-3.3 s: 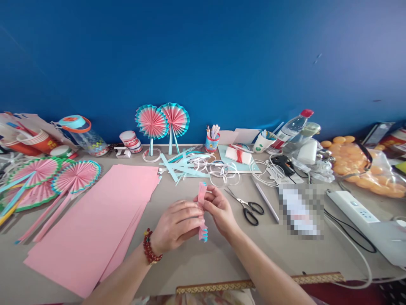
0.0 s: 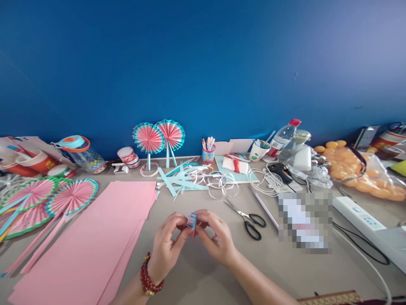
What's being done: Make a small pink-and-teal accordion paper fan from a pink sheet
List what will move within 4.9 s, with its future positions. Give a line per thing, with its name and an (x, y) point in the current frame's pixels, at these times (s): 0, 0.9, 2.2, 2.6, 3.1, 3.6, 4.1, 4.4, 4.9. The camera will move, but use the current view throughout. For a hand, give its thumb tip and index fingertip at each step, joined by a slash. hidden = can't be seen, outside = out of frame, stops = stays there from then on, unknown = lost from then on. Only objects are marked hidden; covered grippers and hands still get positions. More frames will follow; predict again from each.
small pink-and-teal pleated paper fan: (192, 222) (192, 222) (192, 230) (189, 227) (185, 226) (184, 223) (183, 224) (184, 222) (186, 232)
left hand: (188, 228)/(189, 231) (190, 227)/(190, 225) (188, 231)/(190, 236) (189, 229)/(190, 225) (188, 228)/(192, 221) (187, 225)/(191, 226) (184, 226)/(188, 224) (184, 222)/(188, 228) (187, 225)/(191, 235)
right hand: (198, 227)/(193, 222) (196, 236)/(194, 226) (196, 233)/(195, 229) (196, 228)/(193, 230) (196, 230)/(193, 230) (194, 230)/(193, 230) (190, 231)/(192, 234) (182, 236)/(189, 235) (196, 223)/(190, 215)

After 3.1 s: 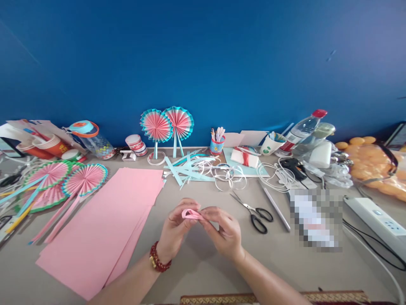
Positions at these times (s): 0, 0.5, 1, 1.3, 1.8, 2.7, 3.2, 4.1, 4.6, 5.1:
small pink-and-teal pleated paper fan: (192, 215) (191, 212) (190, 213) (191, 211) (193, 221) (201, 222) (205, 220) stops
left hand: (196, 217)/(199, 211) (194, 214)/(198, 215) (191, 215)/(195, 213) (191, 211)/(195, 217) (194, 214)/(198, 224) (203, 220)/(205, 230) (201, 221)/(207, 224) (203, 226)/(210, 230) (203, 224)/(203, 237) (202, 223)/(201, 236)
right hand: (203, 220)/(200, 219) (201, 219)/(200, 220) (197, 220)/(198, 223) (189, 224)/(195, 223) (203, 213)/(198, 205) (206, 222)/(199, 211) (204, 222)/(205, 222) (207, 226)/(209, 228) (205, 225)/(209, 227) (205, 222)/(209, 227)

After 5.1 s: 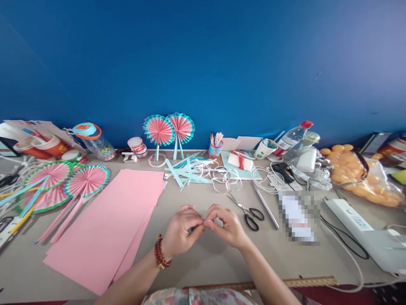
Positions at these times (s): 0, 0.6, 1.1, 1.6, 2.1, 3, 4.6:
small pink-and-teal pleated paper fan: (206, 223) (205, 220) (205, 224) (199, 218) (198, 216) (202, 212) (170, 176)
left hand: (203, 223)/(202, 234) (200, 219)/(205, 220) (199, 221)/(202, 229) (201, 239)/(190, 194) (200, 237)/(189, 194) (186, 209)/(191, 194) (159, 178)/(156, 177)
right hand: (206, 222)/(210, 226) (208, 221)/(205, 223) (207, 225)/(209, 232) (211, 221)/(209, 219) (211, 217)/(207, 213) (215, 216)/(212, 220) (205, 212)/(209, 219)

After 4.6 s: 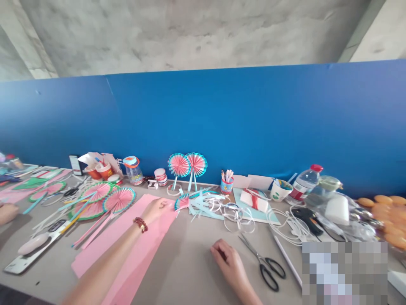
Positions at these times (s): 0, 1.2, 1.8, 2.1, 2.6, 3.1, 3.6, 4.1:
left hand: (173, 203)/(171, 202) (193, 216)/(197, 202) (199, 212)/(210, 210) (207, 215)/(211, 201) (199, 208)/(209, 201) (214, 224)/(212, 207) (207, 207)/(208, 204) (209, 207)/(210, 205)

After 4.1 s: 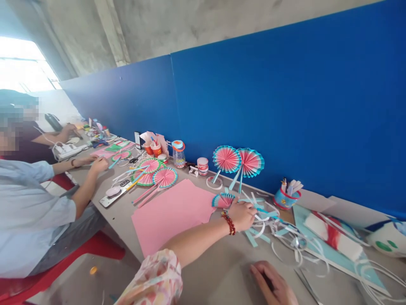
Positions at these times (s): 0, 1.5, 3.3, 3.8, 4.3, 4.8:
dark teal paper strip: (260, 211) (270, 180) (277, 283) outside outside (306, 294)
left hand: (256, 218)/(256, 215) (253, 170)/(254, 174) (227, 259)/(221, 260) (234, 271)/(228, 270) unknown
right hand: (253, 270)/(255, 278) (255, 267)/(258, 281) (334, 266)/(330, 259) (269, 270)/(268, 251) (265, 280)/(264, 276) (332, 300)/(322, 295)

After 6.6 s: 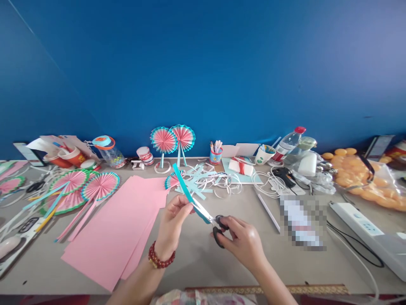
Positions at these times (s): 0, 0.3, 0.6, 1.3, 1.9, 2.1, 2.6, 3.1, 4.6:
dark teal paper strip: (189, 197) (188, 197) (188, 197) (187, 197) (188, 198) (188, 199) (190, 198) (190, 197) (209, 206)
black-handled scissors: (213, 221) (212, 222) (212, 222) (213, 222) (213, 223) (213, 223) (214, 223) (215, 224) (243, 218)
left hand: (191, 203)/(191, 207) (191, 203)/(190, 208) (192, 205)/(190, 210) (191, 205)/(189, 210) (193, 207)/(191, 212) (194, 207)/(191, 211) (196, 207)/(193, 210) (195, 206)/(193, 209) (202, 217)/(197, 220)
right hand: (218, 230)/(218, 226) (216, 228)/(217, 225) (215, 229)/(217, 227) (216, 229)/(218, 228) (216, 229)/(218, 227) (215, 230)/(219, 228) (217, 230)/(220, 230) (218, 229)/(220, 230) (202, 207)/(201, 209)

